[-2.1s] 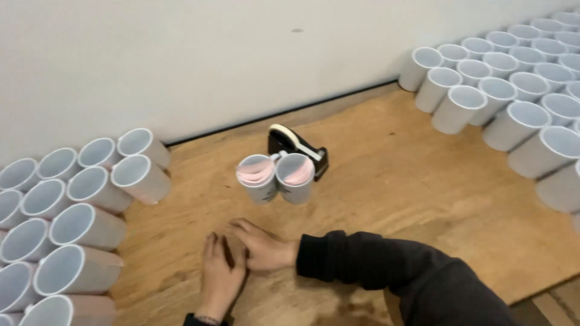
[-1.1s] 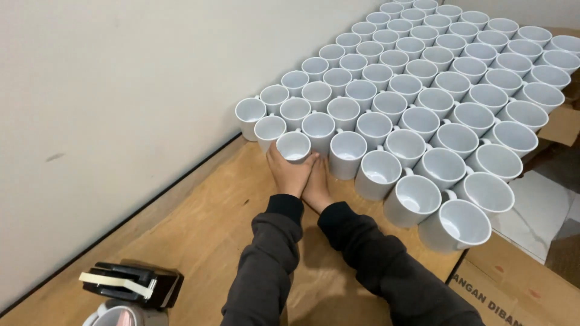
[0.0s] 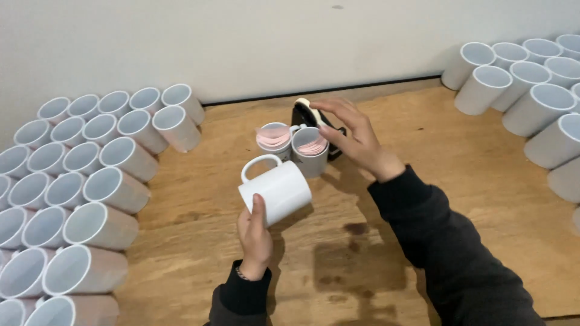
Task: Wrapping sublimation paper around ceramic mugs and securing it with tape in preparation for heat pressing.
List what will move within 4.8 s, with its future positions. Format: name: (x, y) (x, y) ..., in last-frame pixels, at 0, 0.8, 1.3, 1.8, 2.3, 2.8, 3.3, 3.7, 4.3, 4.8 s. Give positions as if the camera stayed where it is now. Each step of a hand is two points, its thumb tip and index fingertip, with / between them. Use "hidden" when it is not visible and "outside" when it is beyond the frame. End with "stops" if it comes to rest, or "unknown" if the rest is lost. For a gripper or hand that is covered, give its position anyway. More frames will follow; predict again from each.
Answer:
white ceramic mug: (275, 192) (324, 204) (350, 222) (356, 232) (356, 238) (356, 243) stops
pink sublimation paper sheet: hidden (370, 213) (353, 228) (360, 244) (359, 254) (358, 260) (360, 258) (359, 257) (361, 266) (363, 262)
left hand: (254, 193)/(280, 194) (284, 205)/(317, 192) (337, 227)/(349, 222) (345, 248)/(354, 227) (350, 249)/(358, 229) (352, 260)/(357, 247) (354, 259)/(359, 249) (353, 258)/(358, 243) (350, 260)/(350, 262) (357, 254)/(363, 235)
right hand: (319, 128)/(310, 103) (368, 188)/(356, 200) (368, 220)/(365, 193) (373, 261)/(381, 237) (373, 270)/(380, 244) (376, 278)/(389, 255) (376, 277)/(392, 252) (375, 278)/(392, 248) (389, 270)/(395, 253) (383, 278)/(393, 253)

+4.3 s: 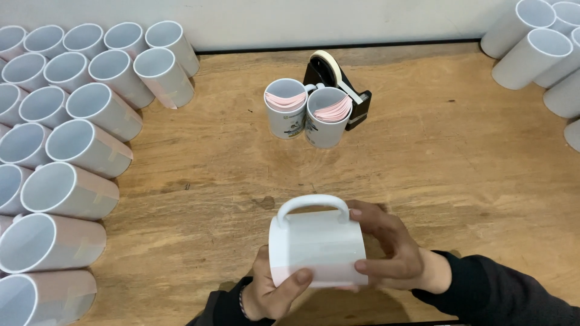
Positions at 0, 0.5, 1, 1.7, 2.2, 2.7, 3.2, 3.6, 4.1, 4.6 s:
pink sublimation paper sheet: (319, 274) (322, 269) (319, 266) (319, 264) (320, 269) (321, 274) (320, 274) (319, 270) (325, 266) (322, 261)
small piece of tape: hidden hidden hidden hidden hidden hidden (363, 112) (367, 109) (349, 245) hidden
left hand: (305, 270)/(308, 268) (312, 262)/(322, 234) (308, 259)/(321, 233) (309, 262)/(321, 238) (306, 267)/(317, 241) (303, 276)/(292, 238) (307, 269)/(322, 240) (308, 263)/(320, 240) (319, 267)/(330, 238) (317, 265)/(329, 241)
right hand: (354, 272)/(357, 256) (347, 283)/(355, 256) (343, 281)/(353, 260) (340, 282)/(352, 256) (373, 81)/(366, 89) (357, 88)/(360, 92) (363, 107)/(366, 110) (371, 108)/(369, 110) (355, 247)/(352, 254) (337, 253)/(334, 258)

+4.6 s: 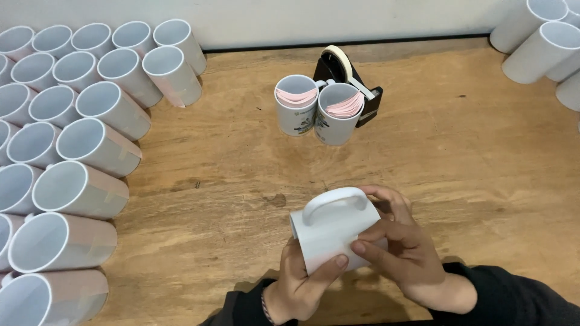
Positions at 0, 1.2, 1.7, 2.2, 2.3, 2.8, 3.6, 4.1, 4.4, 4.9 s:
white ceramic mug: (336, 234) (337, 237) (332, 236) (332, 238) (332, 235) (337, 225) (339, 218) stops
pink sublimation paper sheet: (344, 254) (348, 266) (333, 260) (333, 259) (333, 257) (338, 233) (339, 227) stops
small piece of tape: hidden hidden (329, 233) (326, 231) (326, 225) (330, 207) (340, 200) (338, 194) stops
left hand: (341, 257)/(351, 233) (338, 265)/(340, 266) (312, 251)/(324, 239) (309, 247)/(325, 230) (307, 242)/(323, 219) (342, 257)/(333, 218) (326, 260)/(301, 227) (325, 257)/(304, 224) (327, 257)/(308, 227) (330, 256)/(312, 223)
right hand: (358, 246)/(356, 250) (349, 256)/(346, 244) (359, 274)/(364, 222) (366, 275)/(361, 241) (363, 277)/(358, 231) (370, 253)/(370, 202) (386, 271)/(398, 203) (386, 261)/(389, 193) (384, 258)/(386, 194) (382, 258)/(383, 191)

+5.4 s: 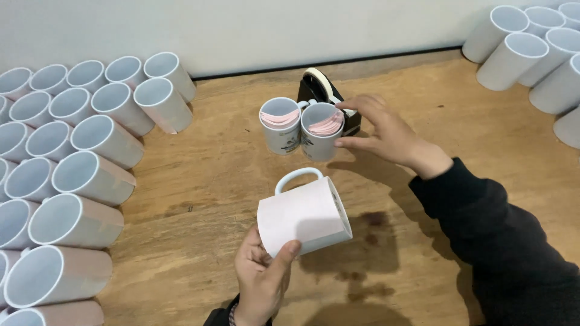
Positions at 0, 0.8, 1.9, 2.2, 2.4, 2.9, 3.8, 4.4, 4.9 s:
white ceramic mug: (304, 217) (288, 212) (289, 213) (286, 210) (288, 213) (284, 215) (289, 219) (305, 223) (310, 239)
pink sublimation paper sheet: (301, 214) (286, 209) (288, 211) (285, 208) (287, 210) (284, 214) (289, 218) (305, 222) (310, 244)
small piece of tape: hidden hidden (354, 123) (358, 126) (367, 138) (306, 246) hidden hidden hidden
left hand: (293, 244)/(280, 217) (287, 236)/(270, 215) (288, 240)/(273, 222) (287, 238)/(270, 218) (292, 243)/(274, 224) (295, 248)/(278, 237) (296, 245)/(282, 228) (307, 250)/(292, 229) (310, 269)/(287, 240)
right hand: (338, 145)/(337, 109) (347, 102)/(346, 109) (353, 119)/(356, 126) (358, 125)/(358, 121) (368, 138)/(365, 139) (309, 242)/(309, 242) (309, 240)/(345, 234) (312, 250)/(310, 242) (323, 287)/(342, 220)

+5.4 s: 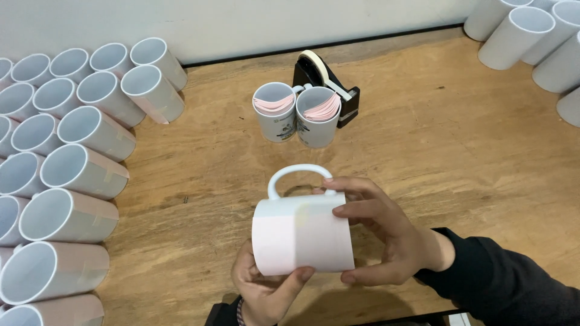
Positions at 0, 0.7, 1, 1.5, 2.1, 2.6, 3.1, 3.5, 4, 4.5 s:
white ceramic mug: (302, 233) (304, 233) (306, 233) (305, 231) (305, 220) (308, 216) (313, 226) (310, 228) stops
pink sublimation paper sheet: (302, 242) (305, 242) (307, 241) (306, 238) (305, 221) (306, 210) (314, 230) (311, 234) stops
small piece of tape: (303, 214) (305, 215) (306, 215) (305, 213) (299, 193) (303, 196) (308, 200) (305, 205) (301, 205) (302, 200)
left hand: (307, 268)/(280, 241) (311, 270)/(283, 244) (314, 268)/(283, 243) (314, 263)/(286, 239) (314, 253)/(287, 227) (279, 244)/(293, 220) (290, 265)/(287, 243) (307, 265)/(285, 247) (312, 266)/(286, 234) (318, 262)/(288, 235)
right hand: (344, 279)/(338, 214) (347, 273)/(341, 216) (349, 272)/(340, 213) (348, 263)/(335, 207) (342, 239)/(329, 183) (352, 236)/(328, 176) (360, 253)/(345, 190) (361, 259)/(342, 195) (354, 250)/(333, 193) (354, 246)/(333, 189)

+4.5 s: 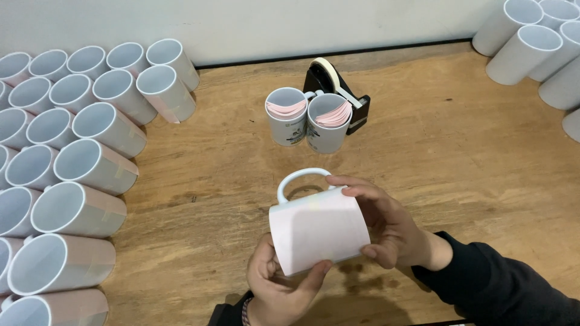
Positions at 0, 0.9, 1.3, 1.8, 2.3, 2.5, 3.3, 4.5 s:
white ceramic mug: (318, 230) (315, 228) (314, 238) (314, 210) (268, 208) (271, 210) (282, 219) (299, 221)
pink sublimation paper sheet: (319, 234) (316, 232) (314, 243) (308, 185) hidden hidden hidden hidden
pink sublimation paper sheet: hidden hidden hidden hidden hidden hidden (348, 128) (310, 215)
left hand: (326, 265)/(297, 237) (328, 263)/(292, 229) (324, 285)/(288, 238) (299, 261)/(317, 225) (230, 225)/(248, 189) (236, 230)/(252, 192) (243, 228)/(268, 198) (290, 234)/(296, 195)
right hand: (366, 250)/(345, 193) (357, 255)/(344, 198) (359, 288)/(361, 199) (349, 202)/(349, 153) (323, 153)/(311, 102) (328, 143)/(317, 94) (353, 91)/(344, 97) (320, 244)/(313, 201)

